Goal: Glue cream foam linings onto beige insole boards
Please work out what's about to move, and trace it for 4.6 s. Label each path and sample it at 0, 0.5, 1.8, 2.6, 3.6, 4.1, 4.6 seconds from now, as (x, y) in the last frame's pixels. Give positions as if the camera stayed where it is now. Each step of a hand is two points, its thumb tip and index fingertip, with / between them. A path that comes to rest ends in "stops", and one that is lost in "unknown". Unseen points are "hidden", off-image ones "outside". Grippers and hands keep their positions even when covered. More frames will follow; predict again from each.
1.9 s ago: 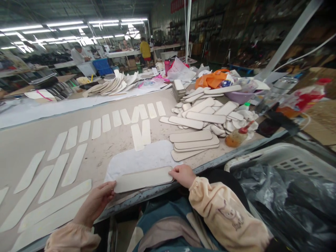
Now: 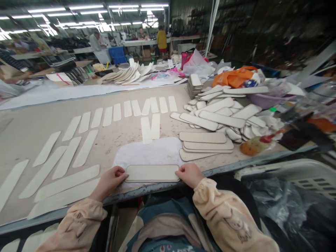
left hand: (128, 175)/(123, 174) (127, 175)/(124, 174) (128, 174)/(124, 174) (161, 192)/(155, 173) (140, 192)/(137, 175) (134, 180)/(132, 169) (131, 174)/(130, 167)
right hand: (178, 172)/(180, 177) (178, 172)/(180, 178) (153, 196)/(156, 174) (164, 185)/(162, 170) (143, 195)/(146, 173) (178, 172)/(179, 161) (182, 166)/(180, 161)

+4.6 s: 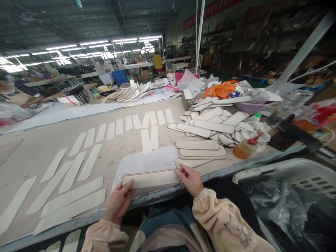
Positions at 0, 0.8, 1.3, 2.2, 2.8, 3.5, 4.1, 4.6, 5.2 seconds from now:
cream foam lining: (151, 179) (151, 184) (192, 103) hidden hidden hidden hidden hidden hidden
beige insole board: (151, 185) (149, 193) (191, 105) hidden hidden hidden hidden hidden hidden
cream foam lining: (71, 211) (71, 211) (71, 211) (71, 211) (71, 211) (78, 200) (134, 182) (149, 183) (151, 181)
beige insole board: (197, 144) (197, 144) (197, 144) (173, 165) (149, 184) (151, 183) (149, 188) stops
left hand: (133, 181)/(132, 175) (129, 180)/(132, 175) (132, 182)/(133, 180) (124, 190)/(127, 187) (101, 203)/(103, 207) (74, 203)/(75, 203) unknown
right hand: (179, 172)/(178, 167) (175, 181)/(176, 184) (207, 119)/(205, 120) unknown

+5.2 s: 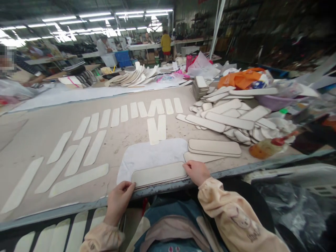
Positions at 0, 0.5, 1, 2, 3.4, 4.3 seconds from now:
left hand: (135, 183)/(133, 189) (134, 183)/(133, 190) (136, 183)/(132, 190) (133, 181)/(130, 181) stops
right hand: (185, 164)/(187, 170) (185, 166)/(187, 170) (185, 166)/(187, 170) (185, 166)/(186, 170) (186, 166)/(187, 170) (168, 187)/(172, 167)

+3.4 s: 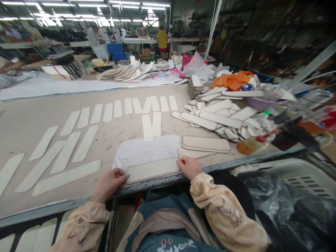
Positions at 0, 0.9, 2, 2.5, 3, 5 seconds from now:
cream foam lining: (153, 169) (150, 171) (156, 170) (151, 170) (156, 169) (184, 129)
beige insole board: (154, 178) (154, 178) (154, 178) (154, 178) (154, 179) (187, 133)
left hand: (128, 175)/(123, 178) (128, 175)/(123, 177) (141, 189)/(136, 171) (141, 190)/(135, 171) (124, 178)/(120, 172) (131, 169)/(131, 166)
right hand: (179, 161)/(180, 165) (162, 181)/(166, 162) (165, 181)/(167, 164) (176, 167)/(177, 156) (177, 168)/(177, 166) (212, 125)/(208, 131)

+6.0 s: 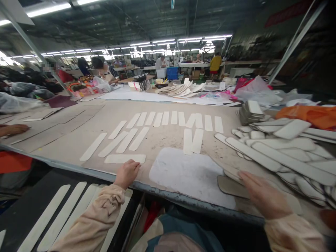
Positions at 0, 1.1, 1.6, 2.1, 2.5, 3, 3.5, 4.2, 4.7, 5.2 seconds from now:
cream foam lining: (125, 159) hidden (185, 180) (189, 183) stops
beige insole board: (249, 181) (196, 188) (192, 193) stops
right hand: (249, 185)/(237, 175) (216, 189)/(204, 184) (220, 196)/(219, 202) (223, 195)/(221, 201) (221, 194)/(220, 201) (220, 196)/(220, 202) stops

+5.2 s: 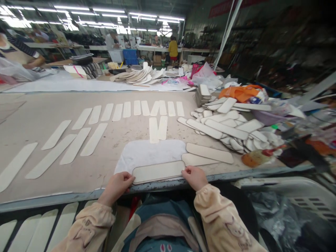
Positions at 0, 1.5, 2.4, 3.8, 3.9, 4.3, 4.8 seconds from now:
cream foam lining: (159, 172) (156, 171) (156, 172) (208, 112) (223, 102) (219, 101) (219, 101)
beige insole board: (159, 180) (159, 180) (159, 180) (213, 115) (227, 103) hidden hidden
beige insole board: (209, 153) (209, 153) (209, 153) (209, 153) (209, 153) (208, 152) (163, 173)
left hand: (135, 178)/(132, 183) (139, 178)/(137, 170) (146, 189)/(144, 169) (145, 186)/(144, 168) (145, 186)/(144, 167) (144, 185)/(143, 168) (121, 171)/(122, 170)

